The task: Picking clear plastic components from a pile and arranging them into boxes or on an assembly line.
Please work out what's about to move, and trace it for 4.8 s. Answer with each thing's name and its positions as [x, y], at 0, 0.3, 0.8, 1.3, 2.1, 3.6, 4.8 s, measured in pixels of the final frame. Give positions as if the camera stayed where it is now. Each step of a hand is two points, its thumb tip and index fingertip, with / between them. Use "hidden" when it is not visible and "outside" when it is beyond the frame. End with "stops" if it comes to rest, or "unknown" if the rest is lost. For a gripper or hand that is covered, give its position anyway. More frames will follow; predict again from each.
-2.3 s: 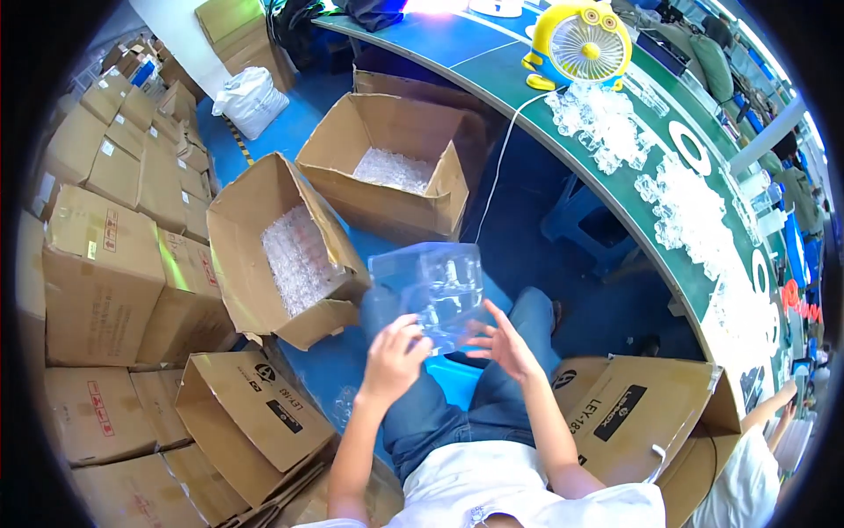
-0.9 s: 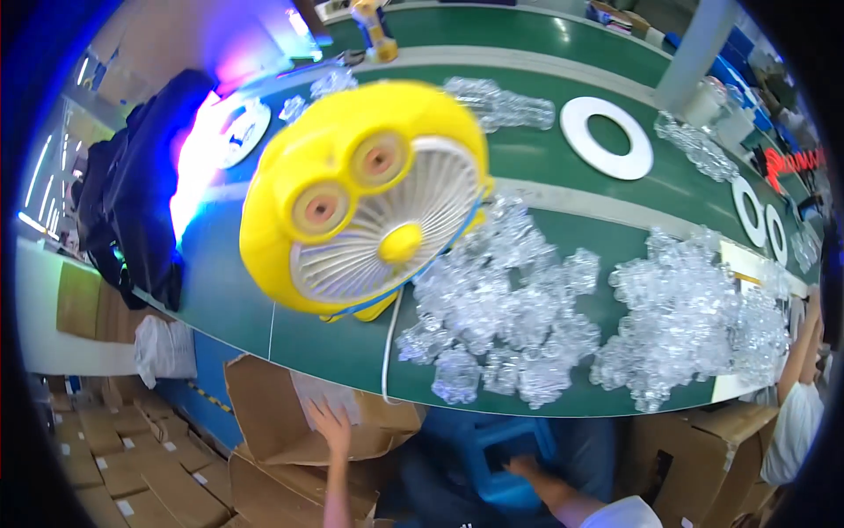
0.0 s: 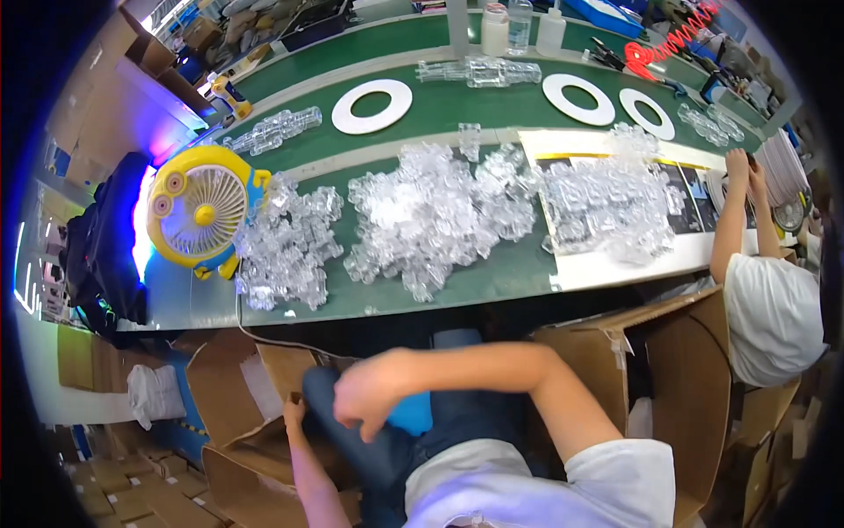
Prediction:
bunch of clear plastic components: [633, 242] [633, 242] [590, 243] [589, 216] [179, 344] [321, 93] [314, 99]
left hand: [304, 400]/[295, 390] [316, 408]/[296, 391] [325, 409]/[303, 394] [302, 392]/[289, 387] [256, 341]/[286, 313] [221, 309]/[212, 313] [226, 299]/[219, 300]
right hand: [373, 439]/[360, 423] [555, 239]/[551, 206] [616, 247]/[603, 222] [613, 215]/[616, 182] [259, 372]/[232, 333] [346, 94]/[337, 77] [345, 96]/[327, 78]

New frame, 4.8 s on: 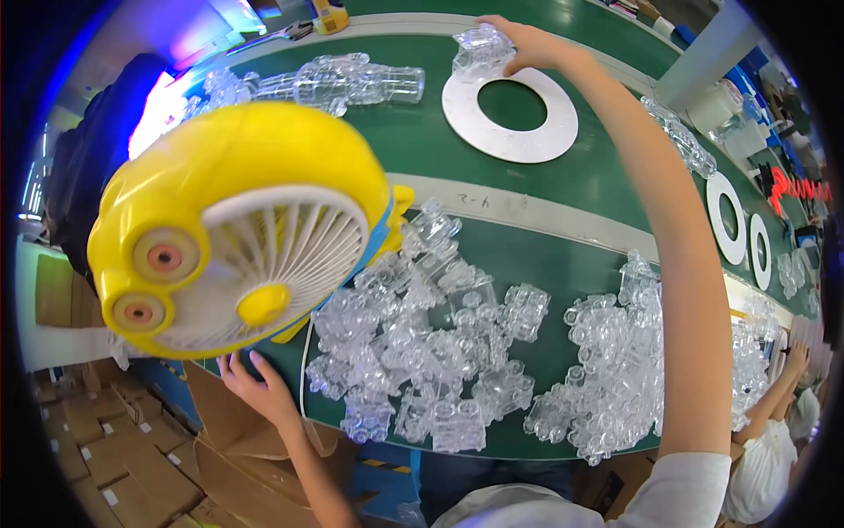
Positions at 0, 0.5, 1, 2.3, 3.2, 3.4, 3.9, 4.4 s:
bunch of clear plastic components: [481, 50] [401, 44] stops
small clear plastic component: hidden hidden [597, 357] [569, 288] hidden hidden [395, 99] [373, 85]
right hand: [514, 64]/[495, 22] [567, 313]/[519, 281] [610, 344]/[607, 302] [580, 261]/[557, 223] [395, 71]/[416, 59] [381, 91]/[402, 71] [377, 86]/[403, 69] [423, 91]/[454, 74]

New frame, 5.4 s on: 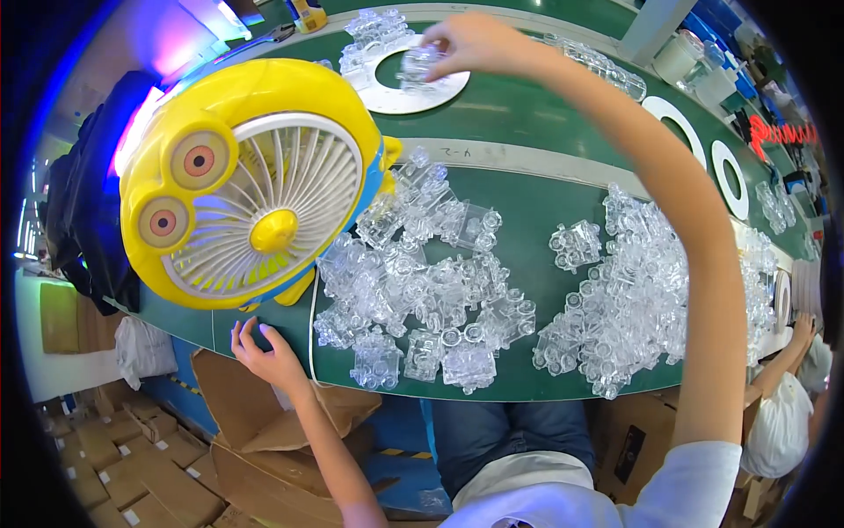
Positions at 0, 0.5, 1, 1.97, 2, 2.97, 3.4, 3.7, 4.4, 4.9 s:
small clear plastic component: [421, 65] [361, 79] [347, 82] [352, 85] [352, 85] hidden hidden hidden hidden hidden
bunch of clear plastic components: hidden hidden hidden [745, 349] [745, 349] [745, 349] [737, 346] [732, 347] [741, 375] [764, 216]
left hand: [261, 329]/[252, 323] [261, 332]/[252, 324] [260, 331]/[250, 324] [259, 303]/[247, 300] [260, 302]/[247, 299] [251, 299]/[242, 296] [251, 300]/[242, 297] [251, 300]/[242, 297] [250, 303]/[239, 299] [253, 308]/[245, 304]
right hand: [434, 78]/[434, 60] [380, 100]/[380, 74] [364, 104]/[370, 73] [720, 385]/[724, 374] [722, 383]/[724, 374] [720, 375]/[729, 366] [737, 366]/[755, 332] [734, 367]/[741, 340] [742, 399]/[756, 362] [757, 222]/[762, 195]

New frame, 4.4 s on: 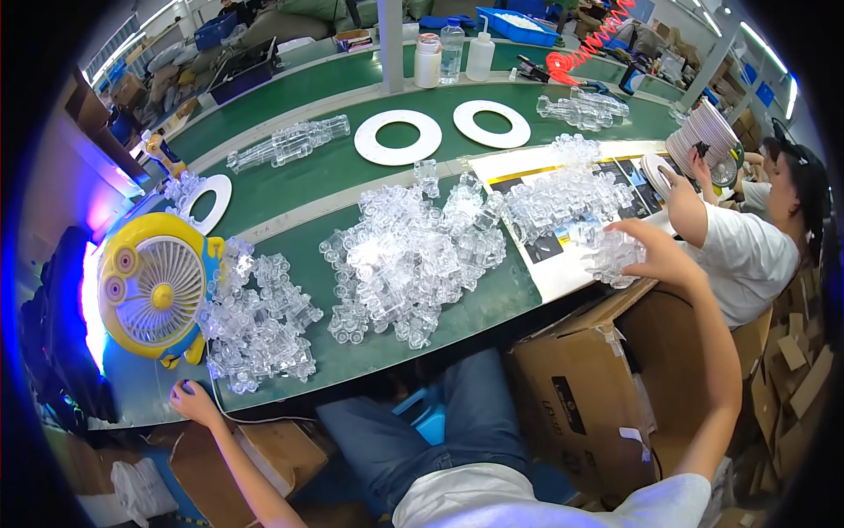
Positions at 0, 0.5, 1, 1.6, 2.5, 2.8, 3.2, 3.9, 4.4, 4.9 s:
bunch of clear plastic components: [613, 255] [548, 118] [542, 148] [530, 157] hidden hidden hidden hidden hidden hidden
left hand: [186, 382]/[179, 382] [188, 384]/[183, 383] [189, 384]/[182, 383] [190, 382]/[182, 381] [202, 409]/[186, 412] [295, 455]/[269, 464] [304, 448]/[300, 453] [284, 487]/[293, 500] [305, 491]/[294, 502] [313, 499]/[298, 507]
right hand: [631, 273]/[614, 230] [538, 127]/[540, 104] [530, 151]/[548, 130] [498, 130]/[512, 111] [439, 390]/[437, 377] [429, 384]/[425, 373] [356, 445]/[348, 441] [262, 422]/[275, 409] [279, 404]/[291, 405] [310, 419]/[328, 420]

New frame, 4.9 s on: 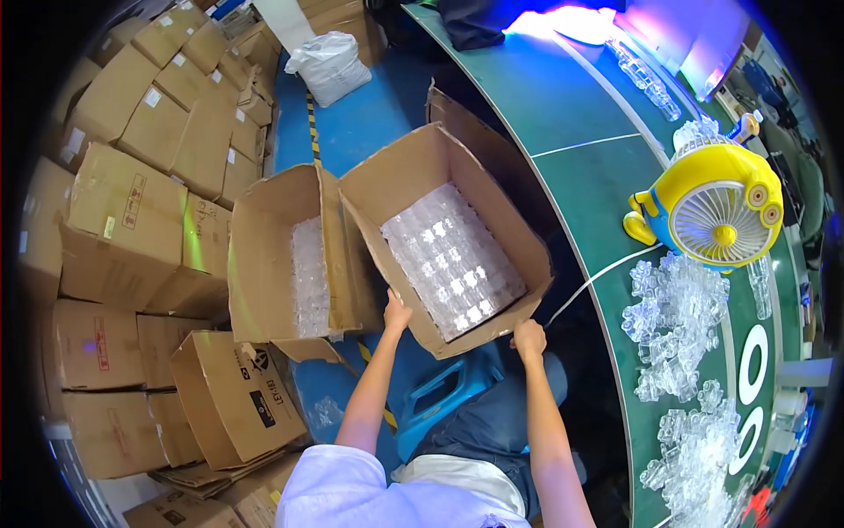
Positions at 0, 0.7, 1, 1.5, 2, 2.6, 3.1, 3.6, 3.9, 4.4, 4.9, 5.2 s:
torn cardboard box of clear parts: [301, 261] [299, 269] [302, 272] [312, 291] [324, 280] [325, 278] [307, 294] [322, 295] [335, 313] [357, 333] [365, 322] [365, 322]
left hand: [408, 304]/[393, 283] [351, 319]/[339, 314] [360, 312]/[359, 317] [386, 350]/[382, 361] [267, 350]/[251, 345] [255, 345]/[248, 348] [252, 346]/[248, 353] [281, 348]/[277, 350] [306, 385]/[300, 385] [305, 338]/[282, 330] [365, 253]/[361, 252] [372, 270]/[367, 267]
right hand: [521, 319]/[518, 337] [523, 359]/[521, 364] [541, 400]/[536, 403] [568, 442]/[562, 442] [405, 383]/[420, 371] [371, 371]/[393, 361] [374, 363]/[384, 360] [403, 355]/[405, 356] [425, 362]/[427, 363] [431, 388]/[439, 383] [582, 466]/[585, 460] [566, 470]/[568, 465]

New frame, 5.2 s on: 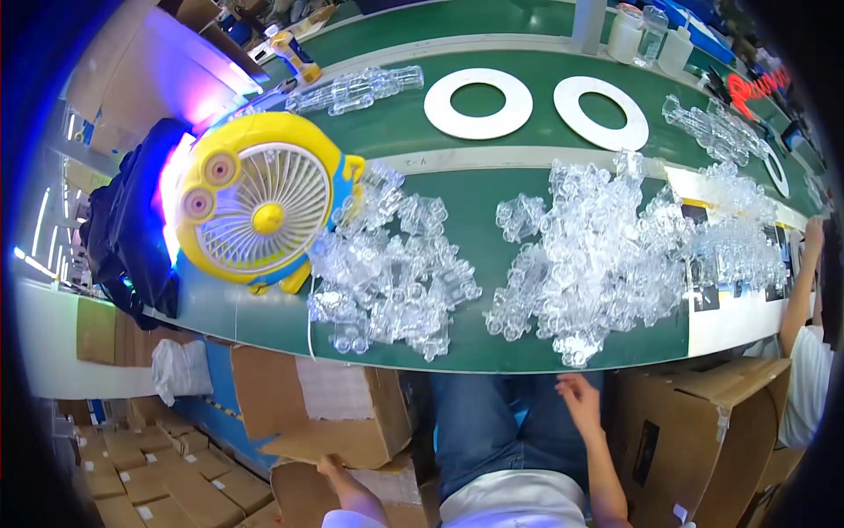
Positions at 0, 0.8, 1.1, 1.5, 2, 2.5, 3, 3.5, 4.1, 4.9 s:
open cardboard box of clear parts: [323, 403] [307, 413] [314, 405] [315, 403] [321, 397] [302, 399] stops
bunch of clear plastic components: [732, 189] [732, 189] [732, 189] [732, 189] [730, 188] [718, 170] [457, 293] [448, 42] [440, 61] [429, 66]
left hand: [324, 450]/[321, 452] [367, 447]/[339, 449] [390, 423]/[354, 412] [383, 403]/[355, 394] [386, 400]/[361, 396] [356, 434]/[361, 396] [405, 347]/[386, 269] [259, 339]/[242, 330] [278, 323]/[263, 321] [278, 325]/[264, 321]
right hand: [561, 387]/[559, 380] [514, 396]/[514, 391] [531, 386]/[530, 378] [547, 380]/[547, 371] [735, 201]/[749, 186] [751, 184]/[757, 152] [494, 370]/[460, 208] [446, 56]/[442, 22] [441, 75]/[436, 40] [433, 81]/[424, 44]

